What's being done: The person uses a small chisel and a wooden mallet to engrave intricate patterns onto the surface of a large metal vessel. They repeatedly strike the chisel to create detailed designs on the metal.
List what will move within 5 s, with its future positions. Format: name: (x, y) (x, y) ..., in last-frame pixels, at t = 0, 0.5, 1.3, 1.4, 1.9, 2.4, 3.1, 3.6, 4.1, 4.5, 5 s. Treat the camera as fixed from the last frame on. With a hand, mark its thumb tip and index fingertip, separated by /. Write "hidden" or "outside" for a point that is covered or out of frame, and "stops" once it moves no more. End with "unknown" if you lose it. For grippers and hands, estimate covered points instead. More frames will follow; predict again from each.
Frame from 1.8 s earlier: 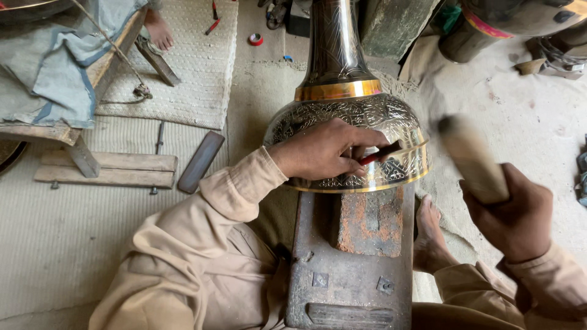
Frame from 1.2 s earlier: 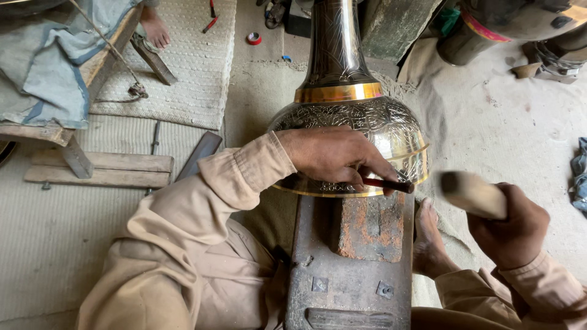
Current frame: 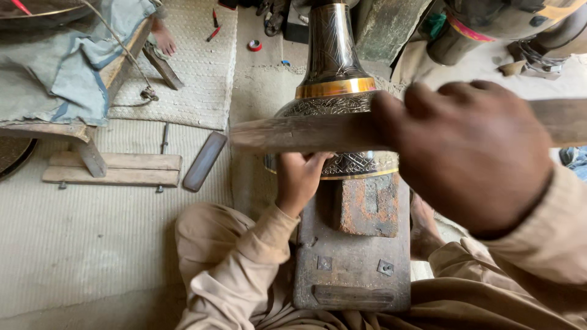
small chisel with red grip: hidden (355, 127) (374, 135) (364, 129) (337, 127) (328, 131) (318, 151) (337, 134) (387, 147) (390, 158) (339, 126)
flat wooden mallet stick: (413, 128) (431, 125) (446, 139) (446, 135) (411, 105) (411, 89) (397, 121) (426, 105) (475, 141) (455, 167) (467, 108)
left hand: (333, 144)/(329, 140) (360, 146)/(367, 113) (370, 158)/(385, 137) (366, 147)/(379, 121) (351, 137)/(343, 119) (342, 137)/(328, 128) (335, 149)/(316, 145) (352, 143)/(340, 131) (379, 166)/(401, 147) (375, 167)/(404, 157) (353, 138)/(346, 117)
right hand: (401, 120)/(393, 99) (459, 143)/(465, 133) (462, 163)/(465, 153) (461, 158)/(468, 146) (458, 115)/(454, 112) (418, 80)/(416, 74) (374, 112)/(384, 95) (442, 101)/(449, 97) (459, 167)/(473, 158) (462, 180)/(476, 177) (461, 159)/(480, 148)

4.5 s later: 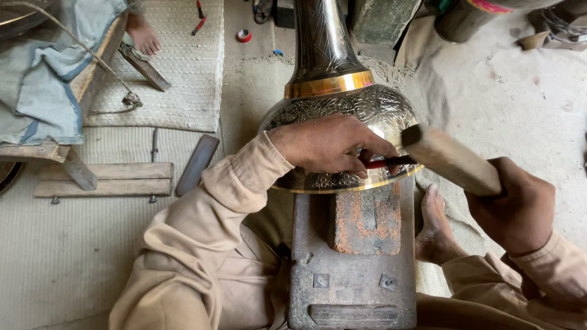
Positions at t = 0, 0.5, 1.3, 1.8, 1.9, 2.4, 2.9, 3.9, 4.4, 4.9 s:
small chisel with red grip: (382, 163) (321, 133) (312, 135) (311, 145) (311, 145) (343, 139) (368, 150) (319, 139) (301, 147) (309, 149)
flat wooden mallet stick: (459, 165) (470, 102) (411, 93) (419, 105) (390, 97) (428, 124) (461, 122) (415, 117) (384, 91) (414, 106)
left hand: (366, 173)/(398, 161) (338, 146)/(328, 123) (330, 141)/(315, 129) (330, 152)/(312, 139) (332, 153)/(313, 140) (351, 159)/(353, 128) (364, 174)/(380, 150) (334, 158)/(328, 135) (319, 153)/(302, 143) (326, 158)/(311, 150)
right hand: (466, 180)/(483, 176) (463, 161)/(486, 147) (416, 84)/(424, 81) (423, 97)/(421, 96) (413, 94)/(414, 87) (465, 137)/(464, 135) (448, 164)/(462, 150) (455, 129)/(458, 128) (380, 78)/(376, 74) (393, 97)/(395, 91)

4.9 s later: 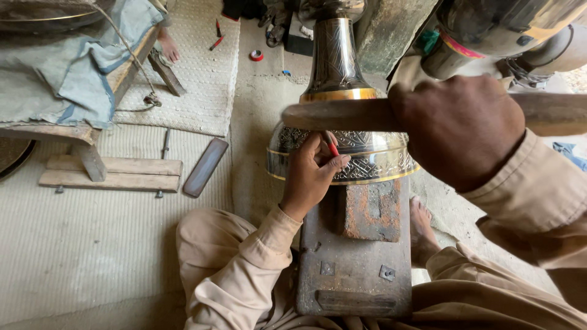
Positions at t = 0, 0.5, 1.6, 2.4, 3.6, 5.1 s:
small chisel with red grip: (333, 148) (349, 138) (370, 143) hidden (328, 152) (365, 148)
flat wooden mallet stick: (431, 114) (410, 117) (438, 124) (441, 147) (460, 119) (450, 143)
large engraved metal vessel: (340, 103) (340, 103) (340, 103) (344, 123) (359, 116) (359, 116)
left hand: (348, 156)/(335, 148) (360, 153)/(360, 128) (372, 162)/(380, 125) (265, 143)/(276, 143) (340, 162)/(335, 144) (377, 161)/(377, 140)
right hand: (415, 105)/(416, 101) (437, 126)/(434, 119) (469, 139)/(465, 133) (425, 154)/(422, 148) (438, 154)/(450, 141) (460, 170)/(472, 150)

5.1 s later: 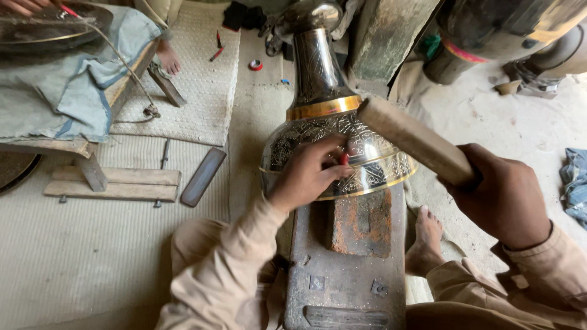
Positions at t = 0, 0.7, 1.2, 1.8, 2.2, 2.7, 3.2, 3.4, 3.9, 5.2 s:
small chisel with red grip: (345, 157) (319, 167) (333, 158) (349, 147) (364, 155) (356, 154) (332, 152) (326, 157) (328, 160) (393, 150)
flat wooden mallet stick: (431, 149) (434, 155) (400, 172) (422, 137) (431, 154) (433, 161) (419, 127) (404, 127) (436, 156) (467, 139)
left hand: (357, 170)/(357, 149) (333, 166)/(320, 161) (334, 172)/(322, 163) (351, 167)/(361, 141) (358, 179)/(378, 152) (362, 174)/(373, 149) (350, 160)/(335, 149) (345, 159)/(331, 153) (346, 164)/(330, 156) (388, 171)/(408, 150)
right hand: (442, 178)/(453, 157) (371, 141)/(380, 108) (358, 165)/(360, 126) (436, 166)/(442, 142) (460, 178)/(458, 160) (442, 187)/(452, 172) (439, 128)/(437, 120) (407, 120)/(415, 112) (399, 144)/(412, 124) (460, 185)/(476, 168)

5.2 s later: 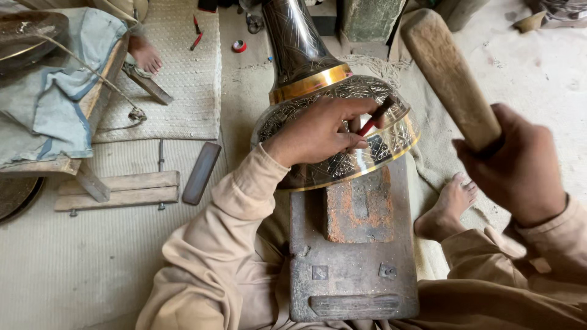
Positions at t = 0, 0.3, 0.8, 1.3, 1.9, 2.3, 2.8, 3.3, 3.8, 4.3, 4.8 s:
small chisel with red grip: (372, 120) (379, 128) (371, 126) (375, 130) (330, 127) (372, 137) (364, 136) (347, 133) (360, 141) (354, 138) (284, 128)
flat wooden mallet stick: (459, 92) (443, 107) (451, 109) (445, 119) (416, 94) (439, 110) (427, 118) (421, 121) (446, 111) (428, 112) (414, 125)
left hand: (371, 144)/(389, 117) (370, 148)/(389, 120) (366, 151)/(376, 125) (371, 153)/(389, 116) (343, 145)/(339, 117) (364, 157)/(384, 127) (358, 156)/(375, 125) (351, 156)/(359, 117) (351, 156)/(368, 138) (354, 160)/(365, 139) (300, 140)/(291, 119)
right hand: (456, 146)/(473, 124) (446, 155)/(460, 136) (457, 154)/(471, 136) (440, 159)/(457, 149) (449, 100)/(449, 92) (437, 148)/(453, 132) (457, 147)/(459, 133) (452, 147)/(456, 130) (434, 150)/(451, 135) (433, 152)/(450, 135) (438, 152)/(441, 131)

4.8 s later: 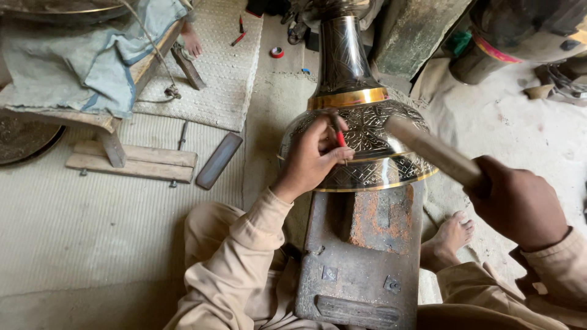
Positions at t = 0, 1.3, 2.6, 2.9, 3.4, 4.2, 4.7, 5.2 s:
small chisel with red grip: (339, 135) (321, 150) (331, 146) (329, 155) (340, 146) (343, 159) (345, 160) (346, 162)
flat wooden mallet stick: (449, 160) (420, 109) (423, 111) (434, 124) (431, 118) (447, 141) (455, 150) (471, 180)
left hand: (352, 148)/(347, 128) (337, 150)/(323, 144) (348, 152)/(335, 146) (346, 155)/(333, 155) (356, 155)/(344, 149) (358, 163)/(345, 158) (360, 163)/(349, 163) (355, 163)/(348, 160)
right hand: (468, 189)/(474, 171) (378, 105)/(392, 99) (381, 104)/(399, 87) (380, 123)/(411, 125) (398, 103)/(412, 83) (386, 135)/(409, 108) (398, 139)/(432, 146) (431, 168)/(459, 142)

